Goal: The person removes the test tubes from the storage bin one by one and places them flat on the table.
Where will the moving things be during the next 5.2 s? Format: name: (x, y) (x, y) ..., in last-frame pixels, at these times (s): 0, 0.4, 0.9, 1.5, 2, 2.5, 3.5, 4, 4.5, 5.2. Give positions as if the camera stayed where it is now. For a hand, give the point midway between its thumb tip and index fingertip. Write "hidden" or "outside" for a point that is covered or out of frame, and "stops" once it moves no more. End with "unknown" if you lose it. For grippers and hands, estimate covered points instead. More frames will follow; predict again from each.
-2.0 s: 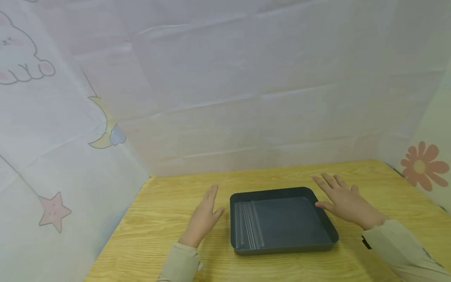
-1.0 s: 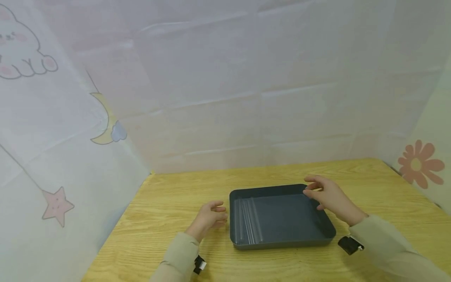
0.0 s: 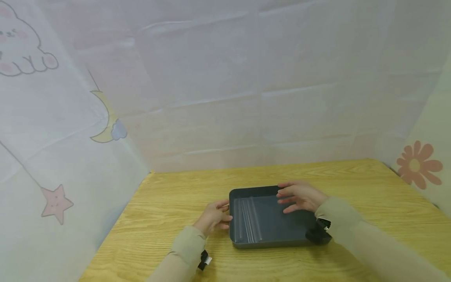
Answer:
clear glass test tube: (256, 219) (256, 219) (256, 219) (256, 219) (256, 219) (256, 219) (254, 218) (262, 213) (276, 208) (286, 204)
right hand: (284, 190) (275, 193) (269, 198) (263, 206) (261, 208) (263, 206) (257, 205) (263, 200) (275, 191) (286, 188)

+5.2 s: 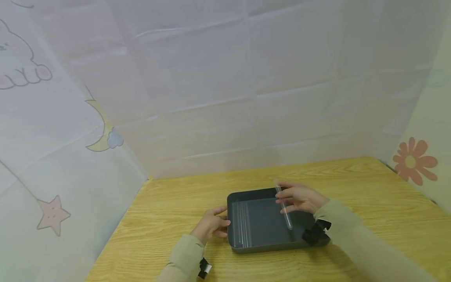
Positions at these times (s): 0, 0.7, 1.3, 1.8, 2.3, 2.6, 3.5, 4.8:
clear glass test tube: (284, 206) (300, 202) (309, 202) (319, 203) (328, 201) (331, 201) (334, 204) (334, 211)
right hand: (284, 190) (300, 186) (308, 187) (314, 186) (326, 188) (330, 188) (334, 193) (331, 198)

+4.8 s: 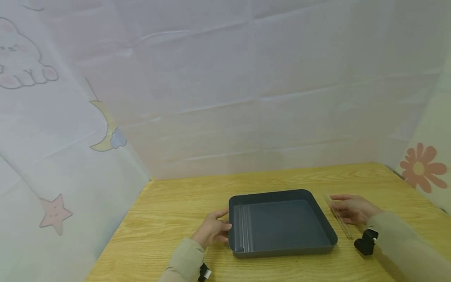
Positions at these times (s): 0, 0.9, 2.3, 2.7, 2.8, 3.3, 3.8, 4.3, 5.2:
clear glass test tube: (338, 217) (337, 218) hidden hidden hidden (328, 214) stops
right hand: (336, 203) (336, 204) (311, 189) (299, 190) (296, 191) (282, 195) (274, 198) (268, 203) (263, 213)

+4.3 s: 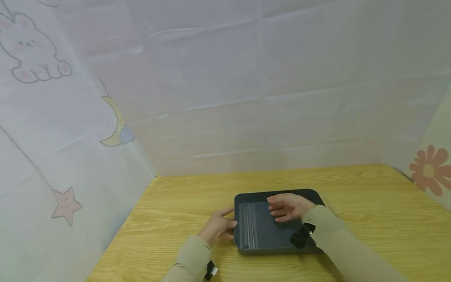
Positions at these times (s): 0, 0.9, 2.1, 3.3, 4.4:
clear glass test tube: (254, 226) (254, 226) (254, 224) (273, 218) (292, 218)
right hand: (272, 202) (267, 211) (258, 214) (269, 204) (287, 200)

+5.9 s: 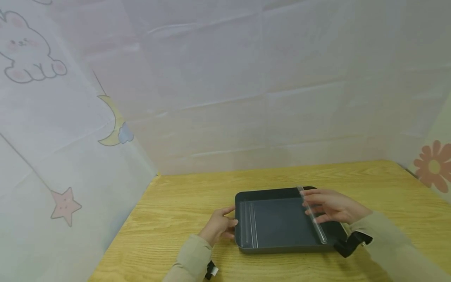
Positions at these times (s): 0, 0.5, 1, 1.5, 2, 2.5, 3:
clear glass test tube: (313, 215) (327, 216) (336, 215) (343, 214) (352, 214) (357, 213) (356, 211)
right hand: (308, 196) (322, 197) (331, 195) (340, 195) (349, 195) (355, 194) (351, 194)

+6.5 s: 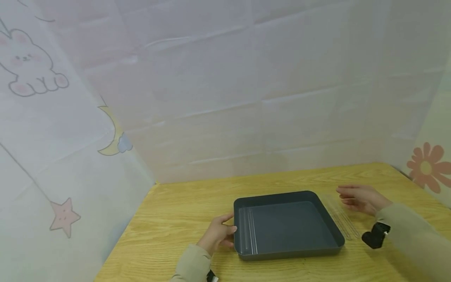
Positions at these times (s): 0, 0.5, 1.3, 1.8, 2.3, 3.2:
right hand: (341, 190) (331, 187) (305, 192) (296, 195) (285, 198) (269, 213)

